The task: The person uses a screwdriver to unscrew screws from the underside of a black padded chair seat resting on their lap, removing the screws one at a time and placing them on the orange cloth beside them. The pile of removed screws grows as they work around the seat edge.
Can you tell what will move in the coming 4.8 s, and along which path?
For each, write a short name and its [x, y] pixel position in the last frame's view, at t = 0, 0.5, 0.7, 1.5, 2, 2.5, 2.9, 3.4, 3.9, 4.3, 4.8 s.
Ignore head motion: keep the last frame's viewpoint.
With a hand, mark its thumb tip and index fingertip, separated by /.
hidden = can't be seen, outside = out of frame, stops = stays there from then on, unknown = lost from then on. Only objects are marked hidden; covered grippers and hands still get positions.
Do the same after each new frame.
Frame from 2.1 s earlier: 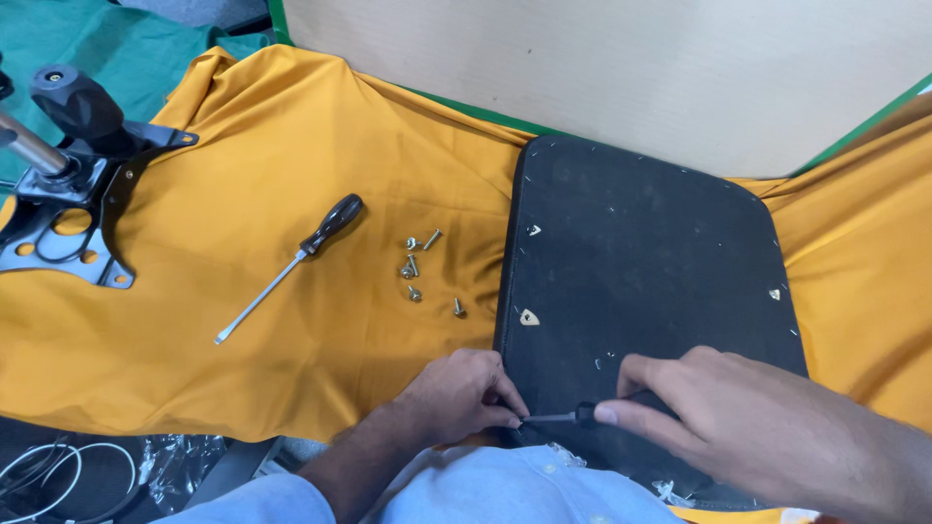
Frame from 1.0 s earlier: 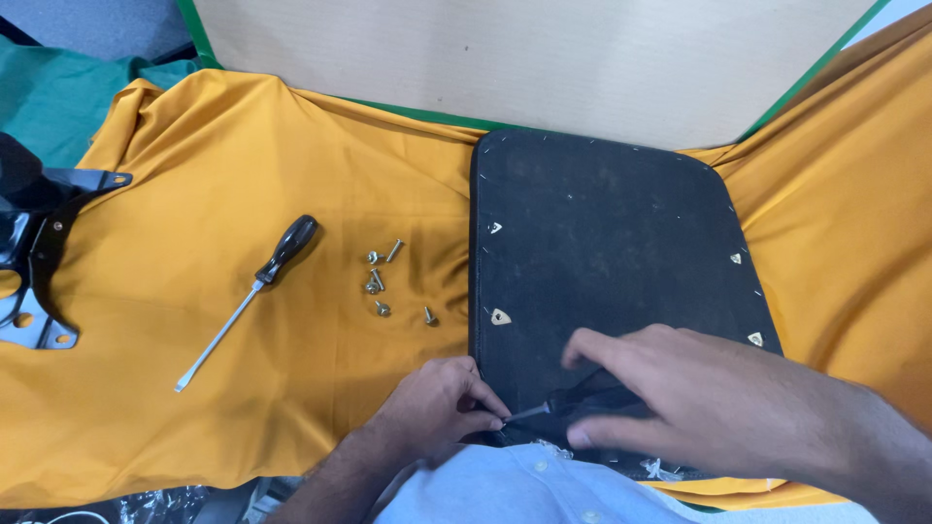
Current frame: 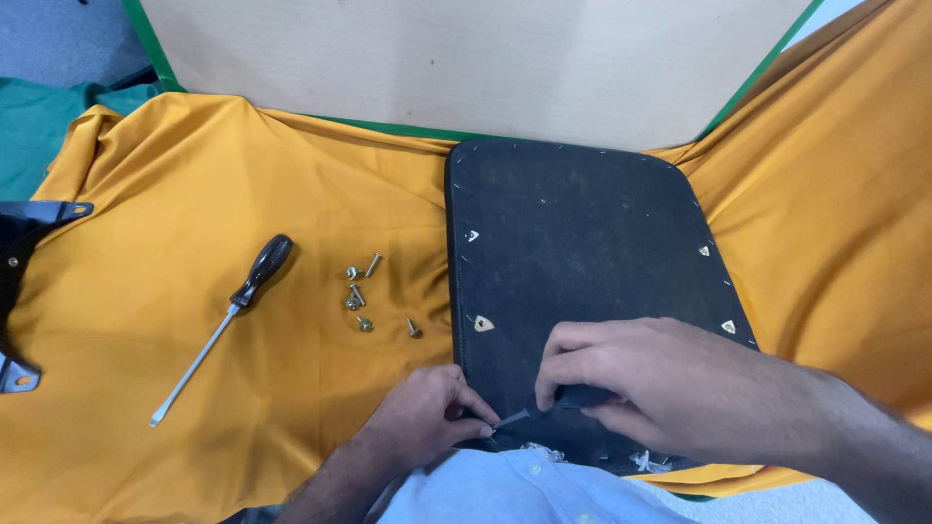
right hand: [567, 430]/[536, 414] [578, 461]/[571, 402] [590, 435]/[583, 408] [565, 431]/[565, 404] [551, 445]/[524, 404] [594, 408]/[621, 415] [575, 431]/[578, 413] [558, 439]/[523, 396] [594, 413]/[609, 415] [577, 419]/[578, 405] [546, 432]/[518, 393]

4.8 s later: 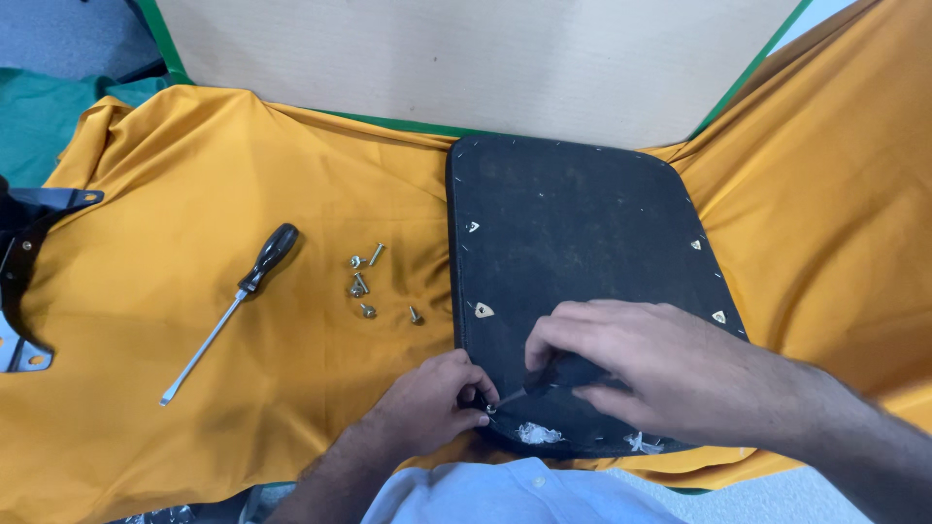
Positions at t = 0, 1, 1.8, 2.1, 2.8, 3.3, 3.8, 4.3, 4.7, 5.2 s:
right hand: [544, 403]/[518, 368] [589, 385]/[598, 373] [572, 409]/[544, 390] [579, 380]/[581, 371] [569, 378]/[586, 376] [562, 400]/[522, 380] [586, 371]/[592, 356] [563, 402]/[521, 356] [566, 401]/[535, 343] [573, 382]/[556, 364]

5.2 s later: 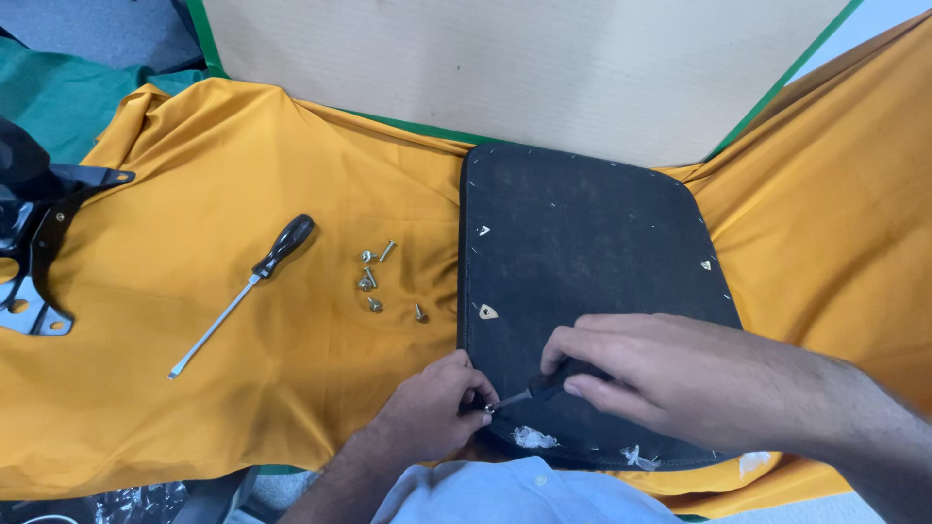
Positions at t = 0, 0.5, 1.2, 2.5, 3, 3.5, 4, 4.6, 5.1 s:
black-handled screwdriver: [548, 386] [548, 386] [543, 376] [545, 384] [558, 391] [549, 380] [537, 367] [536, 374] [532, 380]
right hand: [569, 395]/[554, 377] [558, 415]/[540, 357] [584, 401]/[558, 357] [549, 412]/[516, 376] [588, 378]/[591, 357] [558, 410]/[557, 353] [560, 374]/[569, 319] [565, 377]/[564, 325] [563, 392]/[566, 342]

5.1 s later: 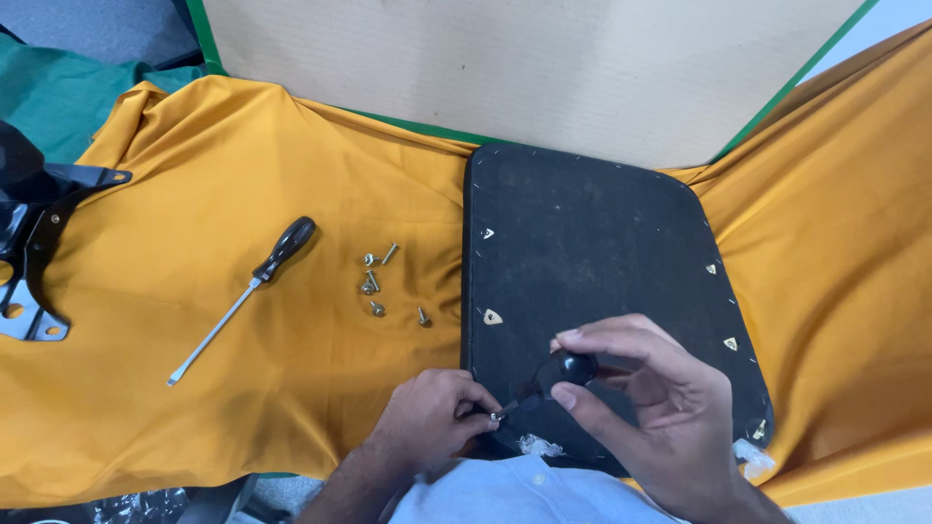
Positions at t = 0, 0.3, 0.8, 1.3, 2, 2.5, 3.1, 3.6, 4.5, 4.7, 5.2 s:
black-handled screwdriver: [539, 387] [544, 388] [545, 388] [558, 378] [552, 390] [549, 389] [556, 385] [556, 382] [551, 383] stops
right hand: [570, 400]/[573, 349] [559, 390]/[578, 347] [564, 389]/[563, 359] [591, 359]/[616, 364] [570, 384]/[590, 367] [570, 408]/[538, 386] [577, 401]/[565, 378] [580, 417]/[553, 365] [573, 378]/[584, 367] [589, 422]/[556, 365] [569, 390]/[568, 370]

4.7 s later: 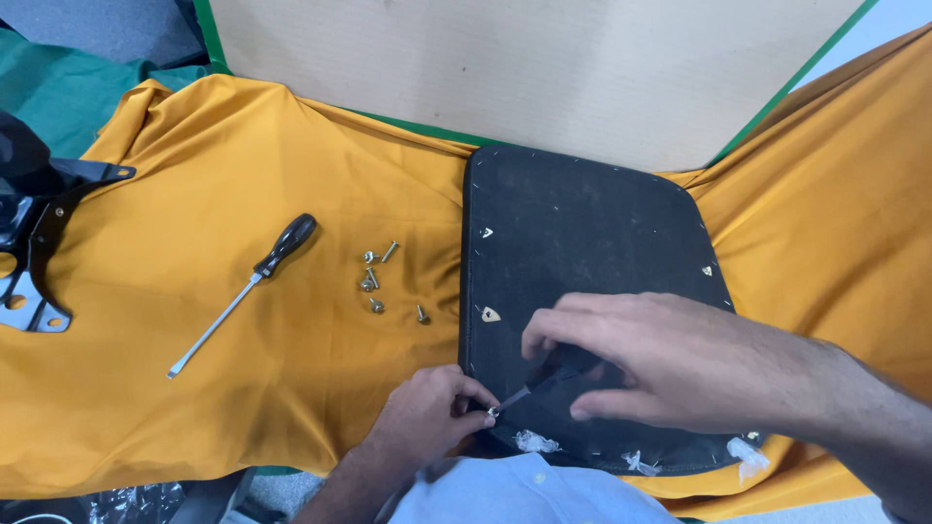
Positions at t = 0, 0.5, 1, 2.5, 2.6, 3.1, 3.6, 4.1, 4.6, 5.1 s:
right hand: [584, 417]/[552, 361] [565, 384]/[563, 365] [589, 379]/[595, 344] [563, 384]/[615, 356] [557, 402]/[603, 362] [592, 368]/[607, 332] [586, 374]/[606, 346] [583, 387]/[613, 349] [587, 393]/[594, 350] [580, 391]/[598, 359]

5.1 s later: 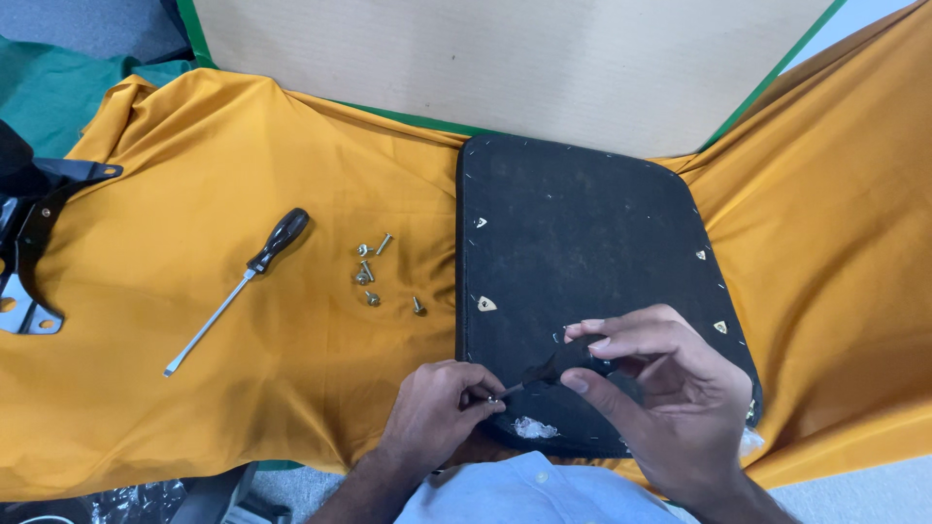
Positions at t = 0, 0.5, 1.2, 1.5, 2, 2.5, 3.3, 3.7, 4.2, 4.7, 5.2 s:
black-handled screwdriver: [548, 371] [547, 378] [554, 384] [553, 372] [550, 381] [548, 380] [554, 378] [561, 377] [558, 378] [579, 372] [552, 374]
right hand: [577, 382]/[594, 349] [551, 371]/[572, 336] [585, 345]/[582, 334] [582, 341]/[601, 352] [568, 402]/[583, 391] [537, 404]/[521, 374] [545, 418]/[527, 378] [560, 419]/[543, 365] [591, 393]/[599, 383] [600, 378]/[605, 371] [572, 363]/[600, 355]

